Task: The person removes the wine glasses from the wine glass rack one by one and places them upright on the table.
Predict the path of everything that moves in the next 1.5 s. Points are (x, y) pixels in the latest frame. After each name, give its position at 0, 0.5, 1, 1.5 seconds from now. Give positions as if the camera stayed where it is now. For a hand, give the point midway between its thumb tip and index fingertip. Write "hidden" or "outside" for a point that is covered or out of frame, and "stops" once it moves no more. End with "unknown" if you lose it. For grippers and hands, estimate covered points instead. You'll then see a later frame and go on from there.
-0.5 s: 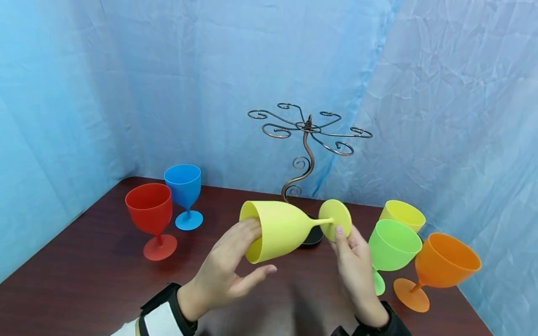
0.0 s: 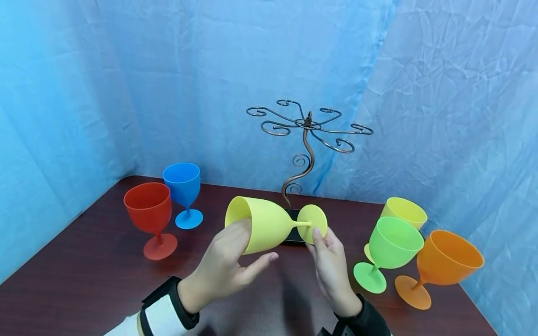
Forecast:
yellow plastic wine glass: (269, 225) (250, 221) (215, 204) (199, 209)
left hand: (276, 243) (258, 235) (217, 219) (202, 215)
right hand: (313, 221) (288, 225) (298, 233) (309, 236)

